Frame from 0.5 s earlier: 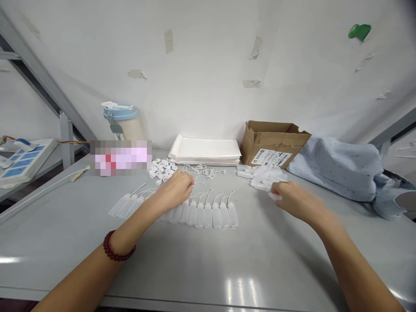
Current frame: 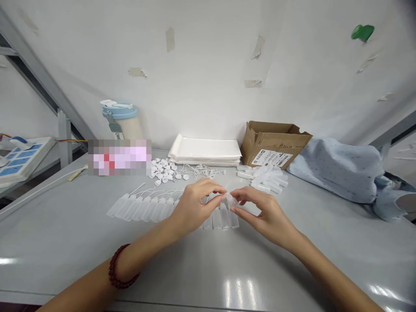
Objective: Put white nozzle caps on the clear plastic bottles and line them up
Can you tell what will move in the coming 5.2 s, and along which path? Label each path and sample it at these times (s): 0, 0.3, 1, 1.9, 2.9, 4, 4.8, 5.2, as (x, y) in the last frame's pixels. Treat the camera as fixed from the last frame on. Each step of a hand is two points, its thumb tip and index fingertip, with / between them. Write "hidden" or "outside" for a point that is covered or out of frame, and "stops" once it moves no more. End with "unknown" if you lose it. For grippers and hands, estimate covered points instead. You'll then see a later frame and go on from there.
clear plastic bottle: (232, 201) (234, 201) (236, 200) (241, 207) (245, 215) (248, 220) stops
clear plastic bottle: hidden hidden hidden hidden (260, 185) (260, 188) (242, 191) (239, 192)
white nozzle cap: (225, 194) (231, 194) (235, 190) (238, 194) (239, 204) stops
left hand: (224, 195)/(229, 196) (225, 199)/(235, 195) (233, 210)/(235, 190) (239, 216)/(237, 197) (244, 226)/(237, 208) unknown
right hand: (232, 206)/(229, 199) (233, 206)/(229, 192) (235, 198)/(235, 193) (245, 188)/(246, 189) (266, 185)/(258, 181) (267, 193)/(259, 188) (242, 196)/(242, 188) (241, 199)/(235, 184)

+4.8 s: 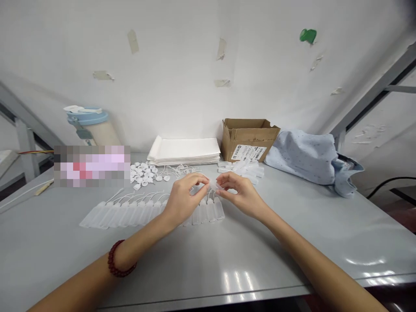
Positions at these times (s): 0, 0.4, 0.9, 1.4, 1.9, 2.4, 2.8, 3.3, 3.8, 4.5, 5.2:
clear plastic bottle: (217, 185) (213, 187) (210, 187) (214, 191) (219, 195) (229, 200) (228, 205) (226, 206) (228, 207) stops
white nozzle cap: (209, 184) (208, 186) (207, 184) (214, 179) (218, 183) (227, 189) (225, 193) (224, 194) (224, 195) (224, 196) (225, 199)
left hand: (206, 185)/(210, 187) (205, 187)/(207, 190) (208, 186)/(210, 186) (220, 201)/(215, 175) (221, 205)/(219, 181) (229, 209)/(228, 190) (231, 213)/(226, 199) (228, 215)/(224, 199) (228, 218)/(224, 198) (229, 217)/(225, 201) (226, 202)/(219, 193)
right hand: (216, 191)/(216, 183) (216, 193)/(210, 180) (214, 195)/(207, 182) (218, 189)/(208, 181) (217, 185)/(211, 192) (236, 176)/(230, 180) (241, 175)/(234, 177) (240, 175)/(233, 178) (239, 175)/(233, 178) (239, 175)/(233, 179) (234, 175)/(226, 171)

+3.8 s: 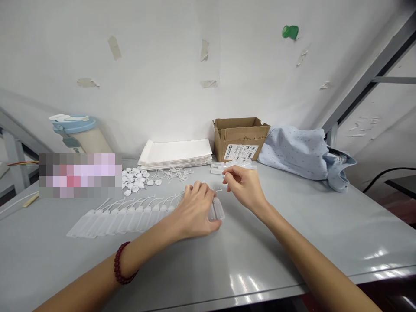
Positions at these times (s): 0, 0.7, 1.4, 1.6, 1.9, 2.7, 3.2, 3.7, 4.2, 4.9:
left hand: (219, 220)/(215, 200) (219, 219)/(216, 202) (216, 204)/(210, 194) (183, 178)/(188, 178) (205, 201)/(206, 191) (218, 220)/(223, 204) stops
right hand: (228, 176)/(222, 179) (228, 175)/(222, 180) (226, 176)/(218, 171) (224, 177)/(216, 173) (223, 179)/(216, 175) stops

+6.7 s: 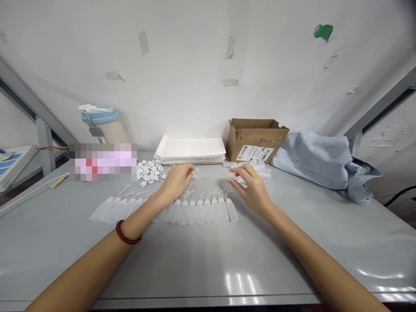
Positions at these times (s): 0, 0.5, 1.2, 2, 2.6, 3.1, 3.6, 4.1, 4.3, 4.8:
clear plastic bottle: (238, 180) (238, 179) (233, 181) (227, 184) (226, 183) (229, 184) (230, 191) (229, 193) stops
white nozzle cap: (194, 171) (194, 170) (205, 173) (220, 181) (224, 178) (225, 178) (228, 179) (225, 181) stops
left hand: (190, 173)/(195, 173) (190, 171)/(195, 170) (209, 174)/(206, 177) (218, 184)/(222, 185) (218, 184)/(226, 177) (217, 187)/(228, 181) (232, 203)/(231, 177) (229, 201)/(228, 181) (226, 200)/(227, 182) (225, 199)/(229, 183)
right hand: (230, 178)/(228, 173) (232, 177)/(227, 172) (229, 182)/(222, 166) (225, 189)/(218, 178) (226, 180)/(220, 181) (229, 180)/(224, 178) (229, 180)/(226, 181) (227, 180)/(222, 184) (227, 178)/(224, 187) (228, 179)/(227, 186)

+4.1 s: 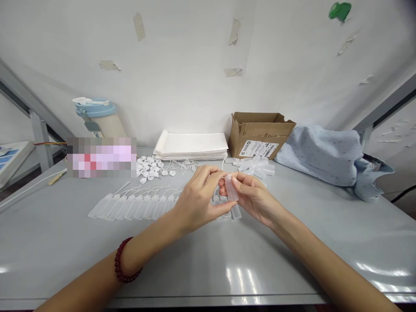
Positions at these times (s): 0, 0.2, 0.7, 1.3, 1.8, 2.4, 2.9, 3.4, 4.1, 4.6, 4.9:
clear plastic bottle: (231, 190) (230, 191) (230, 191) (230, 192) (230, 193) (235, 196) (246, 206) stops
white nozzle cap: (228, 178) (228, 179) (229, 180) (229, 180) (229, 181) (233, 184) (244, 193) (240, 194) (241, 194) (238, 197) (238, 197)
left hand: (232, 198)/(231, 178) (230, 197)/(231, 179) (228, 197)/(232, 180) (227, 198)/(232, 180) (230, 199)/(232, 180) (237, 202)/(240, 182) (249, 216)/(248, 192) (244, 216)/(243, 197) (246, 218)/(246, 200) (204, 172)/(208, 174) (199, 177)/(204, 182)
right hand: (230, 177)/(225, 181) (230, 175)/(228, 184) (232, 176)/(231, 183) (231, 176)/(229, 186) (231, 178)/(225, 184) (237, 182)/(231, 188) (250, 198)/(257, 209) (248, 201)/(255, 207) (249, 202)/(256, 210) (254, 175)/(245, 172) (249, 178)/(238, 174)

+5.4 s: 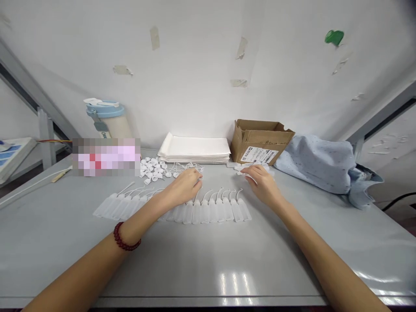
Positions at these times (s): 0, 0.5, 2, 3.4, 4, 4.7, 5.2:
clear plastic bottle: (248, 176) (246, 180) (233, 184) (253, 211) (249, 212) stops
white nozzle cap: (200, 175) (205, 170) (230, 179) (250, 195) (249, 195) hidden hidden
left hand: (201, 180)/(204, 182) (203, 174)/(206, 175) (226, 192)/(235, 183) (258, 218)/(249, 206) (255, 220)/(246, 208) (259, 220)/(254, 207) (255, 220)/(252, 206)
right hand: (247, 175)/(238, 174) (241, 177)/(236, 174) (230, 188)/(232, 181) (260, 190)/(258, 187) stops

